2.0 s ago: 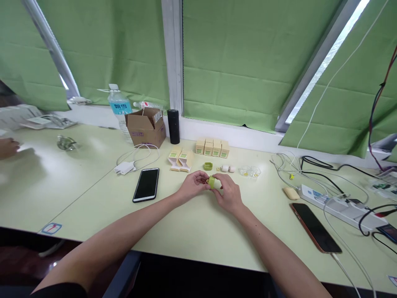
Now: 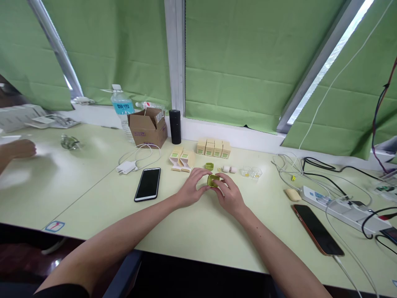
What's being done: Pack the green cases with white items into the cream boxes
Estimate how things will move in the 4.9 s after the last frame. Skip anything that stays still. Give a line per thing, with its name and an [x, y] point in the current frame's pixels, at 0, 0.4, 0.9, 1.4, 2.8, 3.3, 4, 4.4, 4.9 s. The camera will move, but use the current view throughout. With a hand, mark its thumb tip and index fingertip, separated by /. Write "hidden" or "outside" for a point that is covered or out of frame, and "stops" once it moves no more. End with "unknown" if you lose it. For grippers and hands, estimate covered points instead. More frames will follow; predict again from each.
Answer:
green plastic case: [213, 180] [213, 181] [213, 180] [213, 180] [206, 174] [207, 176] [209, 180] stops
small white round item: [226, 169] [226, 169] [226, 169] [226, 169] hidden [220, 174] [216, 180] stops
left hand: [211, 186]/[213, 175] [210, 185]/[213, 176] [210, 185]/[213, 175] [210, 185]/[212, 175] [208, 179]/[203, 170] [210, 182]/[206, 171] [211, 186]/[210, 175] stops
right hand: [215, 186]/[211, 182] [215, 187]/[209, 180] [215, 187]/[209, 182] [215, 186]/[210, 182] [228, 170]/[225, 168] [219, 174]/[219, 174] [215, 180]/[212, 180] stops

